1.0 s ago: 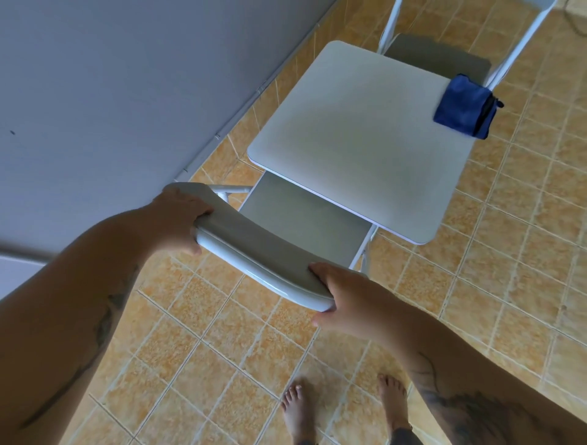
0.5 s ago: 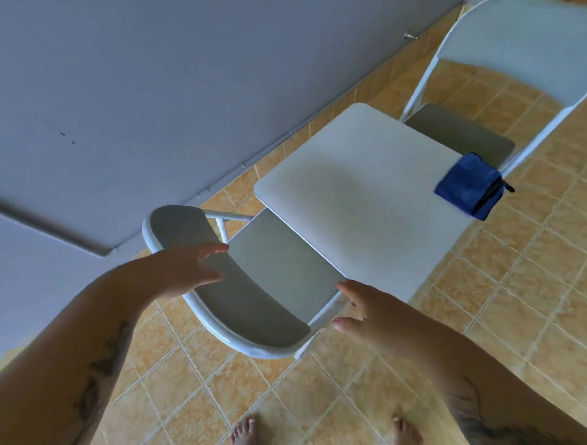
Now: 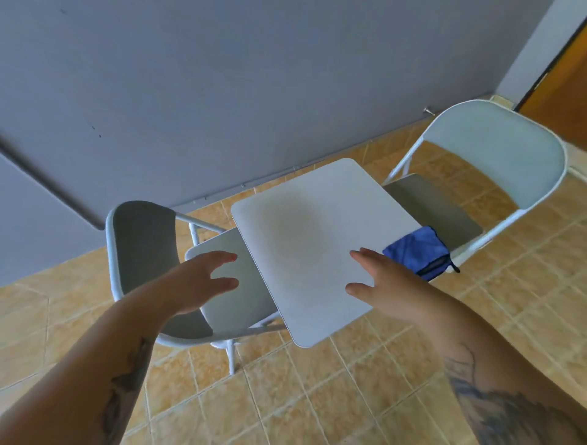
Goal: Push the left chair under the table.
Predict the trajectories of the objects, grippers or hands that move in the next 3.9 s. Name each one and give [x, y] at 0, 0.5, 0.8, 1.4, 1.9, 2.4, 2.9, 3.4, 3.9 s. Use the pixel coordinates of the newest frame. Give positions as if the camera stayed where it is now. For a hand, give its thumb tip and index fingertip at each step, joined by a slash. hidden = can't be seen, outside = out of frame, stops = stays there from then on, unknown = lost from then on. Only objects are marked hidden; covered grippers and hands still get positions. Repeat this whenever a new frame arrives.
gray folding chair with white frame: [454, 202] [454, 202] [454, 202] [454, 202] [454, 202] [454, 202] [440, 191] [433, 199] [422, 197]
left hand: [238, 279]/[240, 252] [392, 269]/[362, 246] [474, 247]/[435, 230] outside/[568, 186] outside/[571, 143] outside/[563, 137] [547, 120]/[519, 139] [539, 147]/[511, 140] [529, 148]/[500, 141]
right hand: [347, 281]/[349, 246] [487, 233]/[460, 202] [559, 214]/[524, 185] outside outside/[557, 91] [546, 108]/[517, 108] [508, 109]/[484, 119] [481, 116]/[475, 124] [471, 117]/[464, 126]

